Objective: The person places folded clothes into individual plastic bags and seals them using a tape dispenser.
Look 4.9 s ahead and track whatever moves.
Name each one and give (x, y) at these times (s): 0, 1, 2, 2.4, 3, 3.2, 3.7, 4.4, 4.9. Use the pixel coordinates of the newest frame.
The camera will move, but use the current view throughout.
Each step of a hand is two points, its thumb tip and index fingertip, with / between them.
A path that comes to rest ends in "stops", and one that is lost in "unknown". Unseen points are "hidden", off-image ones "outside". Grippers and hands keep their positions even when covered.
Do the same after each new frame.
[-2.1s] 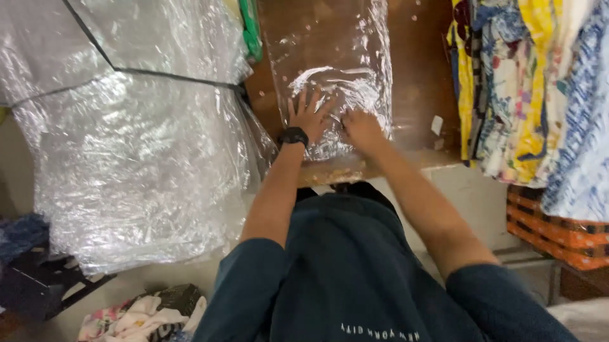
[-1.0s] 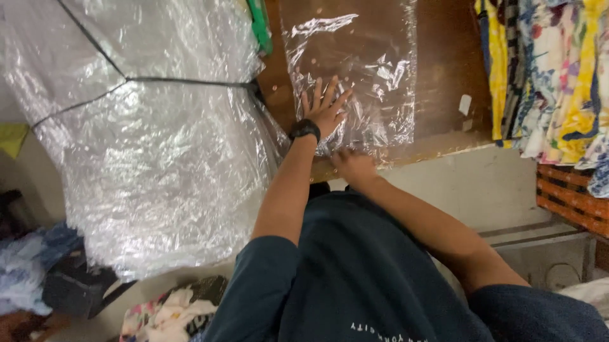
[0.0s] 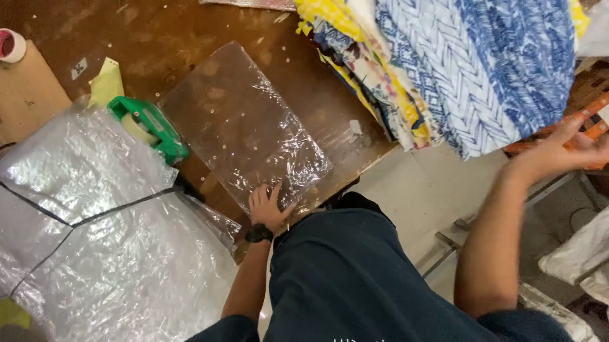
clear plastic bag: (245, 128) (245, 128) (245, 128) (251, 102) (230, 119) (228, 111) (232, 118) (240, 135) (233, 134)
blue patterned garment: (495, 66) (480, 15) (315, 155) (306, 187) (230, 117) (228, 111) (232, 117) (240, 135) (233, 134)
left hand: (294, 203)/(279, 183) (291, 203)/(294, 186) (288, 189)/(286, 175) (252, 187)/(238, 170) (257, 196)/(239, 182) (257, 193)/(244, 181) (240, 202)/(229, 190) (241, 208)/(247, 217) (275, 202)/(261, 188)
right hand: (580, 122)/outside outside (279, 122)/(278, 100) (293, 179)/(299, 168) (228, 149)/(215, 127) (258, 169)/(260, 147) (319, 149)/(319, 126) (269, 230)/(257, 208) (309, 171)/(307, 157)

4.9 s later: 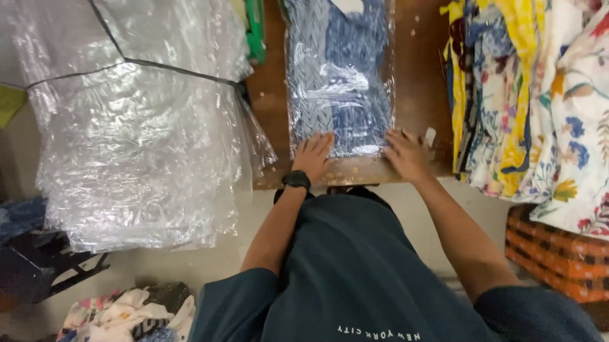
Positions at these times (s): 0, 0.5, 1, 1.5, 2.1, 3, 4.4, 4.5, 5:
clear plastic bag: (340, 68) (397, 7) outside stops
blue patterned garment: (340, 68) (397, 7) outside stops
clear plastic bag: hidden hidden hidden (157, 140) (343, 78) (355, 98) (349, 60) stops
white floral garment: (580, 133) (580, 133) (580, 133) (580, 133) (580, 133) (580, 133) outside outside (393, 111)
left hand: (335, 157)/(332, 136) (167, 94)/(167, 78) (134, 132)/(134, 135) (204, 182)/(213, 180) (345, 141)/(351, 124) (343, 148)/(352, 126) (362, 167)/(374, 157) (365, 164)/(375, 152) (366, 150)/(367, 133)
right hand: (383, 150)/(386, 136) outside (371, 110)/(369, 104) (312, 138)/(296, 123) (393, 149)/(407, 135) (313, 191)/(317, 180) outside outside (414, 166)/(447, 164)

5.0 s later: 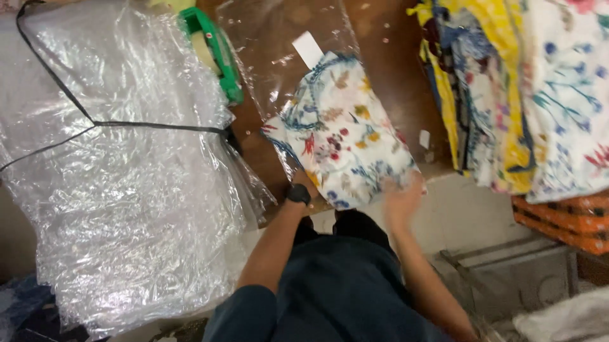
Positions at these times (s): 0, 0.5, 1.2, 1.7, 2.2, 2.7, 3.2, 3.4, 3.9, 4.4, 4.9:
clear plastic bag: (290, 62) (323, 80) (325, 72) (312, 97) (309, 121) (309, 130) (282, 177) (341, 49) hidden hidden hidden
white floral garment: (343, 133) (346, 199) (324, 73) (310, 87) (309, 120) (309, 130) (281, 182) (342, 47) hidden hidden hidden
clear plastic bag: hidden hidden hidden hidden hidden hidden hidden hidden hidden (117, 276) (323, 144)
left hand: (330, 170)/(327, 152) (322, 156)/(323, 129) (297, 169)/(295, 152) (270, 191)/(261, 170) (280, 197)/(278, 200) (292, 202)/(290, 197) (280, 259)/(282, 240) (114, 271)/(100, 254) (112, 223)/(85, 218) (150, 289)/(135, 284) (336, 205)/(338, 188)
right hand: (377, 179)/(408, 169) (330, 184)/(334, 175) (308, 118)/(312, 99) (374, 206)/(374, 187) (371, 180)/(372, 176) (342, 223)/(346, 191) (301, 162)/(300, 140) (396, 15)/(414, 12) (297, 147)/(298, 140) (303, 205)/(297, 198) (366, 171)/(367, 165)

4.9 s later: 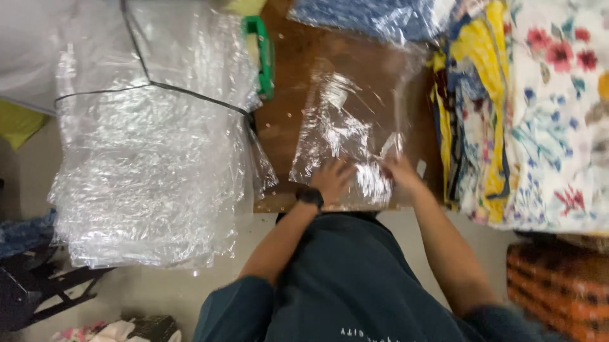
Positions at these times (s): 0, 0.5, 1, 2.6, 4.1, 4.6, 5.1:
clear plastic bag: (352, 128) (344, 111) (357, 118) (366, 128) (365, 78) (363, 78) (366, 72)
white floral garment: (559, 119) (559, 119) (559, 119) (605, 98) (374, 163) (367, 134) (363, 80)
left hand: (351, 183)/(356, 169) (335, 163)/(346, 152) (346, 158)/(350, 134) (359, 205)/(380, 197) (345, 154)/(338, 132) (339, 167)/(335, 140) (341, 159)/(338, 137)
right hand: (385, 157)/(386, 155) (349, 172)/(356, 163) (340, 204)/(342, 203) outside (388, 135)/(383, 133) (351, 146)/(357, 127) (385, 124)/(380, 101)

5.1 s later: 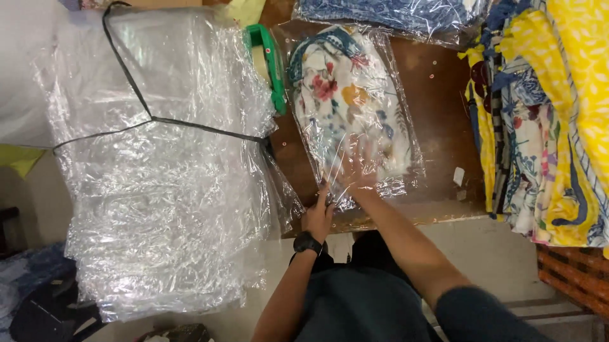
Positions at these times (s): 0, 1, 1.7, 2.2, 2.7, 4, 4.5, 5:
clear plastic bag: (350, 114) (340, 158) (349, 163) (350, 171) hidden hidden hidden hidden
white floral garment: (350, 109) (340, 153) (349, 162) (350, 168) hidden hidden hidden hidden
clear plastic bag: hidden hidden hidden hidden hidden (198, 200) (328, 175) (370, 135)
left hand: (332, 205)/(326, 181) (315, 240)/(318, 236) (311, 220)/(306, 211) (343, 252)/(347, 236) (179, 223)/(170, 204) (232, 221)/(235, 231) (398, 260)/(387, 240) (360, 210)/(361, 196)
right hand: (377, 173)/(369, 146) (402, 229)/(396, 222) (339, 239)/(334, 222) (390, 207)/(398, 197) unknown

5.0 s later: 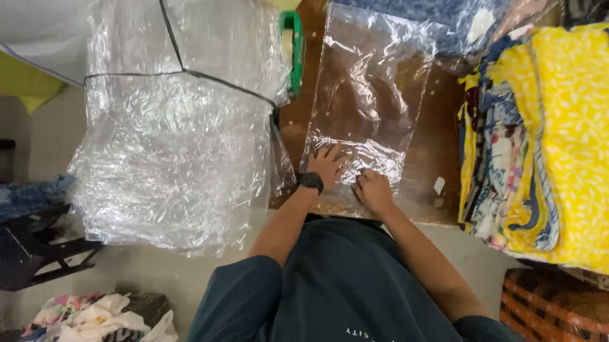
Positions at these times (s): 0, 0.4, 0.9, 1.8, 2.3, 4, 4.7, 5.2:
clear plastic bag: (366, 109) (374, 120) (382, 126) (358, 111) (358, 111) (380, 85) (378, 105) (376, 115)
yellow patterned garment: (571, 143) (571, 143) (571, 143) outside outside (376, 104) (375, 99) (373, 115)
left hand: (344, 174)/(348, 162) (347, 153)/(350, 139) (351, 161)/(350, 132) (357, 179)/(366, 167) (370, 175)/(377, 164) (327, 152)/(329, 137) (324, 189)/(325, 171) (320, 172)/(319, 177)
right hand: (356, 188)/(361, 183) (350, 183)/(355, 177) (316, 207)/(324, 207) outside outside (383, 121)/(380, 107) (392, 214)/(397, 193) (407, 184)/(408, 195)

